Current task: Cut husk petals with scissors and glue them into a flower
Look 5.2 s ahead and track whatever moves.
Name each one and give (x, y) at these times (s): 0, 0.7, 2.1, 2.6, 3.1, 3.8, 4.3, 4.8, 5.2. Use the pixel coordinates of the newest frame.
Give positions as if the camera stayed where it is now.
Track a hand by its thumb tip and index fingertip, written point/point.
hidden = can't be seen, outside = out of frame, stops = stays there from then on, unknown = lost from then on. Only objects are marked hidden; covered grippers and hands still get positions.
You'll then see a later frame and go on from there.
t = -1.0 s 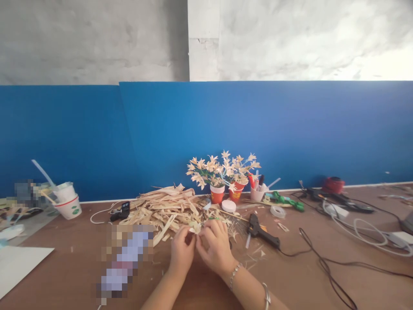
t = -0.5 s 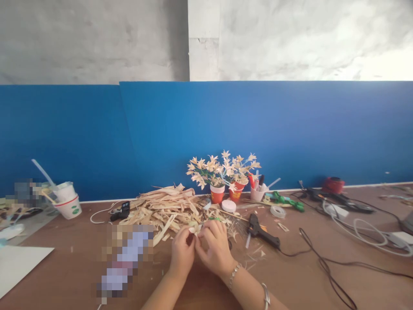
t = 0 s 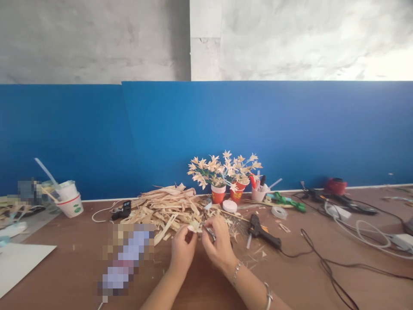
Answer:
right hand: (207, 234)/(205, 231) (205, 231)/(202, 232) (202, 229)/(207, 239) (202, 229)/(206, 234) (202, 230)/(206, 233) (200, 233)/(204, 242) (200, 234)/(204, 241) (200, 231)/(205, 237) (202, 237)/(201, 233)

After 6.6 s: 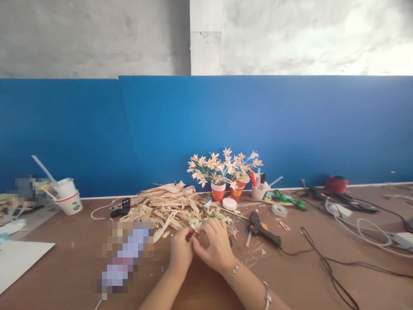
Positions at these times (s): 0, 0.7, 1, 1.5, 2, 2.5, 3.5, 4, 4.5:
small husk flower: (196, 226) (193, 225) (193, 225) (193, 225) (199, 228) (205, 224) (199, 229) stops
left hand: (195, 232)/(198, 235) (193, 231)/(196, 232) (193, 230)/(197, 231) (194, 230)/(196, 230) (198, 233)/(199, 230) (198, 230)/(199, 225) (198, 231)/(198, 233) (196, 231)/(196, 236) (196, 232)/(196, 237)
right hand: (199, 235)/(200, 235) (202, 232)/(198, 233) (201, 233)/(198, 233) (203, 232)/(198, 229) (204, 226)/(205, 232) (209, 225)/(209, 227) (202, 226)/(205, 231) stops

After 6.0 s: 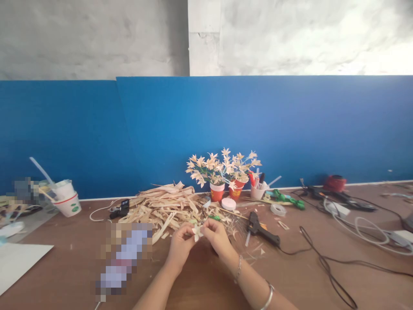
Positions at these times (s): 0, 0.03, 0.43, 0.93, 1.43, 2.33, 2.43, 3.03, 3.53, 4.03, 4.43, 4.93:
small husk flower: (197, 232) (197, 232) (201, 225) (218, 214) hidden hidden hidden hidden hidden hidden hidden hidden
black-handled scissors: hidden hidden (215, 241) (215, 241) (215, 241) (211, 232) (212, 233) (211, 228) (210, 226) (211, 230) (217, 225) (214, 232)
wide dried husk strip: hidden hidden hidden hidden hidden (169, 221) (169, 221) (182, 227) (197, 235) (194, 230) (197, 233) (180, 227)
left hand: (200, 234)/(195, 240) (200, 234)/(195, 240) (201, 235)/(198, 223) (191, 223)/(192, 222) (176, 221)/(186, 222) (166, 229)/(167, 215) (165, 231)/(166, 216) (184, 226)/(190, 223) (196, 238)/(203, 239) (203, 231)/(199, 236) (204, 238)/(205, 235) (187, 219)/(190, 227)
right hand: (202, 229)/(206, 233) (202, 229)/(206, 233) (205, 222)/(208, 228) (221, 216)/(218, 219) (225, 216)/(220, 213) (220, 236)/(217, 234) (221, 241)/(216, 235) (208, 236)/(206, 229) (203, 237)/(206, 228) (202, 238)/(206, 229) (209, 229)/(213, 223) (205, 234)/(209, 231)

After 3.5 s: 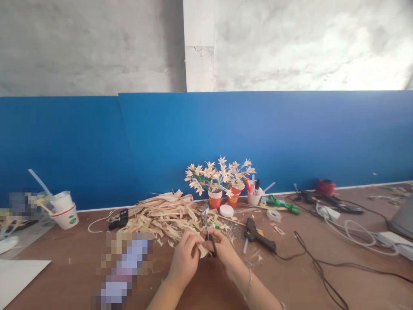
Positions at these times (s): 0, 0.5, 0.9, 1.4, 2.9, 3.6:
black-handled scissors: (209, 233) (210, 238) (216, 232) (213, 239) (207, 255) (209, 256)
wide dried husk strip: (197, 244) (193, 238) (196, 241) (180, 235) (176, 234) (176, 234)
left hand: (195, 247)/(203, 247) (203, 239)/(199, 245) (204, 246)/(204, 243) (187, 228)/(189, 236) (180, 225)/(187, 234) (181, 225)/(187, 237)
right hand: (202, 245)/(205, 235) (202, 246)/(206, 237) (208, 236)/(212, 230) (205, 242)/(208, 239) (202, 263)/(206, 264) (204, 265)/(207, 265)

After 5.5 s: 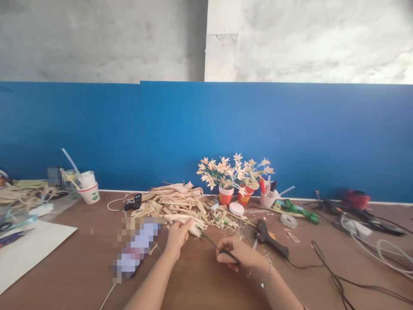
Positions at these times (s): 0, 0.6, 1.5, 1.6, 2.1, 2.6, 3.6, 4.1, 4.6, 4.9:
left hand: (193, 219)/(188, 230) (197, 222)/(196, 232) (198, 224)/(193, 235) (198, 224)/(193, 235) (199, 225)/(195, 235) (199, 225)/(197, 231) (198, 221)/(192, 233) (195, 219)/(195, 223) stops
right hand: (217, 260)/(219, 257) (219, 266)/(220, 261) (219, 268)/(219, 264) (219, 268)/(219, 264) (219, 268)/(219, 265) (219, 268)/(219, 264) (215, 263)/(218, 260) (213, 260)/(216, 257) (209, 259)/(213, 256) (208, 259)/(213, 256)

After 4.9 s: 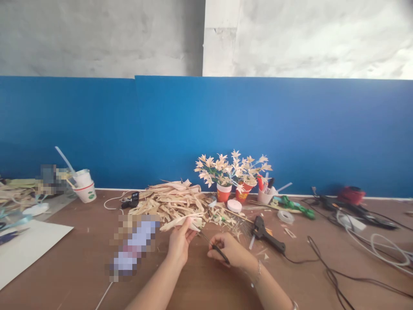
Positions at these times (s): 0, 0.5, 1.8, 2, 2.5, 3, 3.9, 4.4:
wide dried husk strip: (182, 222) (182, 221) (189, 223) (189, 223) (189, 223) (191, 224) (191, 224) (187, 221)
left hand: (190, 218)/(190, 219) (189, 216)/(188, 219) (198, 225)/(198, 226) (198, 224)/(198, 225) (198, 224)/(198, 225) (199, 226)/(198, 228) (200, 229)/(199, 230) (196, 222)/(196, 224)
right hand: (206, 256)/(211, 253) (213, 257)/(215, 254) (217, 261)/(217, 260) (216, 260)/(217, 259) (216, 261)/(217, 259) (218, 263)/(218, 261) (218, 264)/(220, 262) (218, 258)/(218, 253)

